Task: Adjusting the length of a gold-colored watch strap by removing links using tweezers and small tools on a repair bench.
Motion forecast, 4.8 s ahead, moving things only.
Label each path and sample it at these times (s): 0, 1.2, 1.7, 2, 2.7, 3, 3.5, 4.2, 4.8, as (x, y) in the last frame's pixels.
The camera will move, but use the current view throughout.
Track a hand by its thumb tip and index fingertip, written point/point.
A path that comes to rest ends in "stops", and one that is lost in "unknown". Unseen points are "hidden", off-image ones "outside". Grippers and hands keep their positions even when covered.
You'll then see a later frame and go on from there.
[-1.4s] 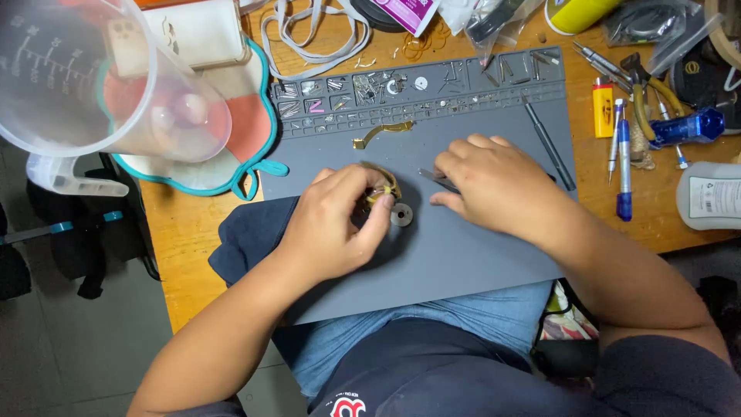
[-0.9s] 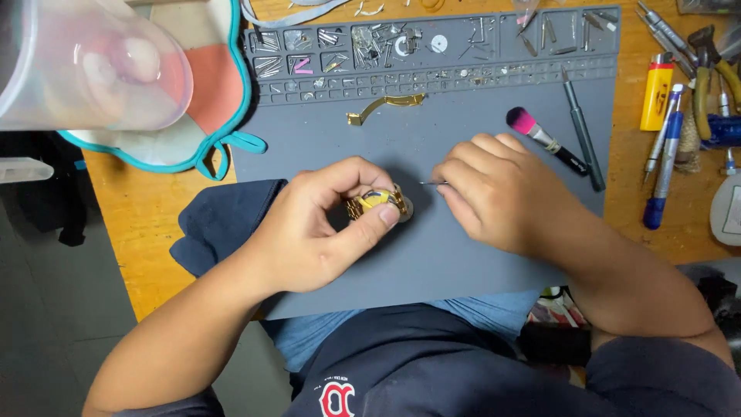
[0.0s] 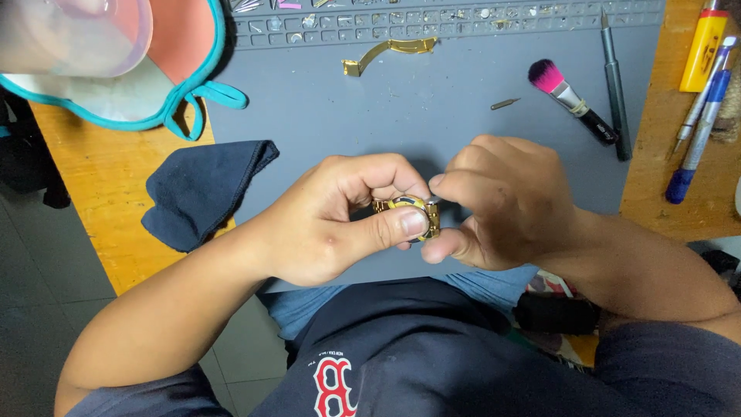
gold wristwatch: (408, 212) (422, 220) (420, 227) (424, 235) (415, 233) (422, 236) stops
steel tweezers: (437, 200) hidden hidden hidden (452, 232) hidden hidden hidden hidden
left hand: (422, 220)/(424, 223) (427, 216)/(434, 214) (429, 228)/(437, 226) (433, 240)/(442, 236) (434, 249)/(441, 240) (434, 242)/(439, 238) (436, 238)/(444, 231) (440, 242)/(450, 239) (438, 237)/(446, 233)
right hand: (435, 256)/(440, 180) (433, 271)/(441, 204) (433, 272)/(445, 219) (436, 281)/(442, 225) (430, 278)/(450, 205) (436, 282)/(443, 222) (441, 279)/(454, 223) stops

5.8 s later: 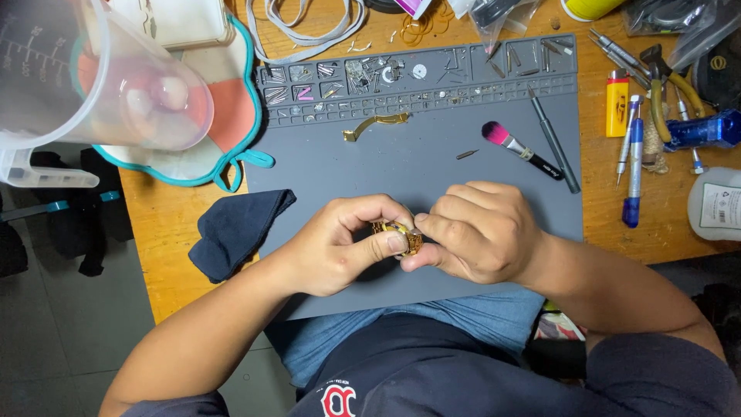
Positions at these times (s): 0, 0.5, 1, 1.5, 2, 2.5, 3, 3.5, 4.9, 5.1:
gold wristwatch: (397, 234) (393, 239) (395, 240) (384, 218) (385, 206) (384, 199) (394, 224) (361, 199) (369, 202) (369, 202)
steel tweezers: hidden (426, 238) (420, 244) (437, 169) (454, 129) stops
gold watch clasp: (375, 120) (375, 120) (375, 120) (375, 120) (375, 120) (375, 120) (375, 120) (375, 120) (389, 171) (393, 164)
dark navy polishing cloth: (236, 232) (236, 232) (236, 232) (236, 232) (236, 232) (236, 232) (236, 232) (236, 232) (243, 223) (243, 218)
left hand: (405, 237)/(414, 237) (401, 244)/(407, 243) (404, 246)/(411, 244) (389, 225)/(399, 218) (392, 221)/(396, 208) (399, 227)/(411, 215) (402, 232)/(412, 244) (364, 200)/(347, 177) (247, 262)/(237, 254) (256, 259)/(240, 250)
right hand: (406, 263)/(418, 222) (404, 278)/(432, 227) (406, 271)/(424, 230) (443, 171)/(441, 169) (416, 218)/(405, 177) (447, 154)/(446, 145) (442, 153)/(425, 149) (425, 158)/(416, 157) (396, 179)/(396, 179) (411, 172)/(398, 169)

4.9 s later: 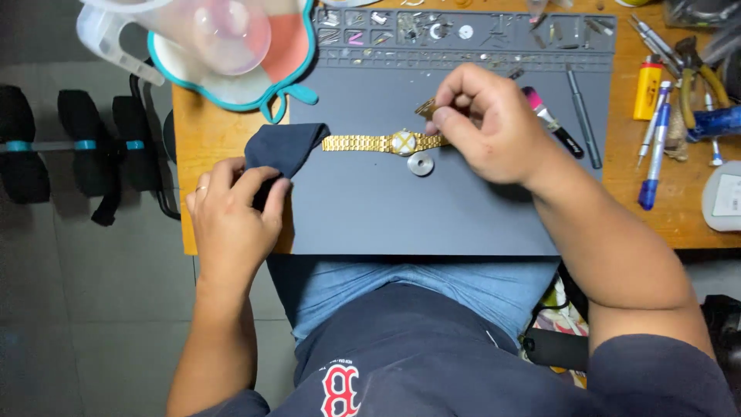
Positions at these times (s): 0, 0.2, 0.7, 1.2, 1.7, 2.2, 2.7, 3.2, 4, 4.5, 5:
gold watch clasp: (430, 110) (433, 105) (434, 114) (485, 124) hidden hidden hidden hidden hidden hidden (425, 93)
dark navy polishing cloth: (281, 153) (280, 151) (277, 162) (439, 155) (459, 127) (432, 144) (443, 140) (411, 113) (419, 118) (441, 132) (438, 133)
left hand: (283, 184)/(276, 175) (291, 186)/(277, 175) (254, 164)/(256, 169) (435, 83)/(436, 101) (453, 118)/(471, 108) (431, 99)/(435, 129) (445, 100)/(448, 116) (414, 87)/(409, 83) (406, 86)/(413, 125) (434, 110)/(443, 104) (442, 105)/(463, 112)
right hand: (438, 111)/(439, 110) (452, 108)/(441, 104) (445, 118)/(435, 127) (501, 131)/(504, 121) (485, 99)/(472, 97) (467, 125)/(455, 90) (463, 126)/(454, 81) (448, 142)/(438, 92) (460, 108)/(433, 136) (467, 124)/(447, 115) (461, 109)/(461, 137)

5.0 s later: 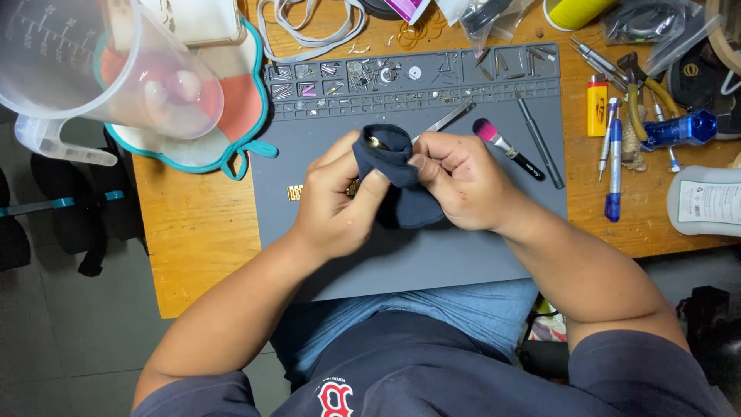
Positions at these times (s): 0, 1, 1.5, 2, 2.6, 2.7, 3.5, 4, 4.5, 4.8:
gold watch clasp: (375, 141) (378, 133) (366, 140) (375, 149) (384, 160) (389, 153) (386, 161) (398, 186) (381, 151) (387, 134)
dark navy polishing cloth: (394, 177) (382, 185) (387, 188) (390, 173) (380, 188) (393, 197) (388, 202) (381, 182) (395, 190) (386, 188)
left hand: (384, 161)/(406, 165) (370, 152)/(405, 129) (395, 173)/(411, 132) (379, 147)/(402, 131) (183, 374)/(160, 203) outside/(107, 209) outside/(318, 249) outside/(445, 353) outside/(512, 412) outside
right hand: (411, 155)/(414, 180) (423, 153)/(412, 183) (402, 183)/(391, 176) (407, 167)/(399, 162) (402, 169)/(404, 178) (402, 165)/(430, 186) (396, 174)/(428, 187) (412, 167)/(389, 168) (407, 156)/(412, 174) (412, 150)/(410, 164)

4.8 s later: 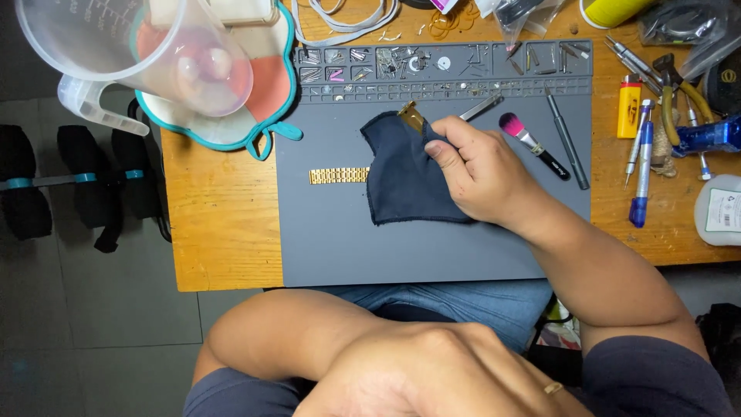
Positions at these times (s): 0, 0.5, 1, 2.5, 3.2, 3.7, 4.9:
gold watch clasp: (412, 118) (422, 123) (432, 121) hidden hidden hidden (410, 133)
dark navy polishing cloth: (408, 174) (408, 180) (433, 180) (395, 158) (429, 172) (415, 180) (415, 158)
left hand: outside/(586, 391) (482, 416)/(533, 397) (374, 101)/(377, 107) (399, 130)/(414, 131) (424, 169)/(424, 149) (421, 180)/(411, 169) (393, 123)/(402, 133)
right hand: (436, 136)/(433, 150) (437, 138)/(445, 161) (450, 127)/(474, 158) (426, 146)/(432, 163) (433, 148)/(464, 169) (430, 155)/(437, 171) (436, 125)/(418, 128)

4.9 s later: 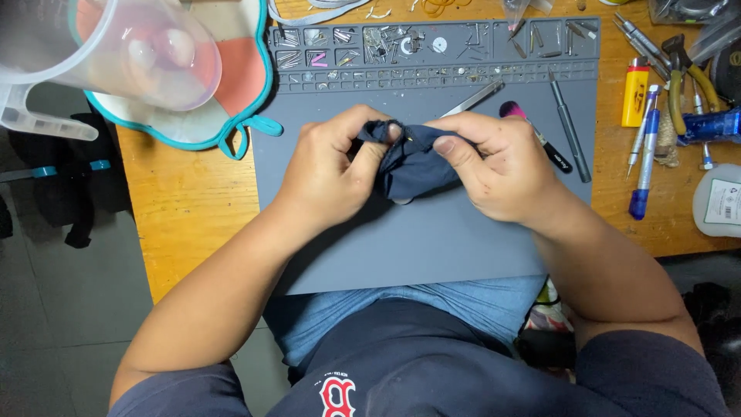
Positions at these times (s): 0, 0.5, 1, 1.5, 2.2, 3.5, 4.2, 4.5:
gold watch clasp: (408, 138) (410, 142) (412, 146) (410, 137) (404, 136) (242, 283) (291, 190) (251, 199)
dark navy polishing cloth: (411, 161) (397, 147) (394, 150) (409, 175) (421, 145) (235, 180) stops
left hand: (389, 127)/(399, 139) (384, 133)/(381, 98) (394, 132)/(370, 74) (409, 153)/(397, 84) (386, 143)/(407, 133) (223, 256)/(231, 250) (306, 195)/(301, 197) (267, 198)/(262, 200)
right hand: (437, 130)/(416, 132) (442, 136)/(433, 142) (425, 153)/(431, 159) (426, 150)/(446, 171) (431, 177)/(425, 131) unknown

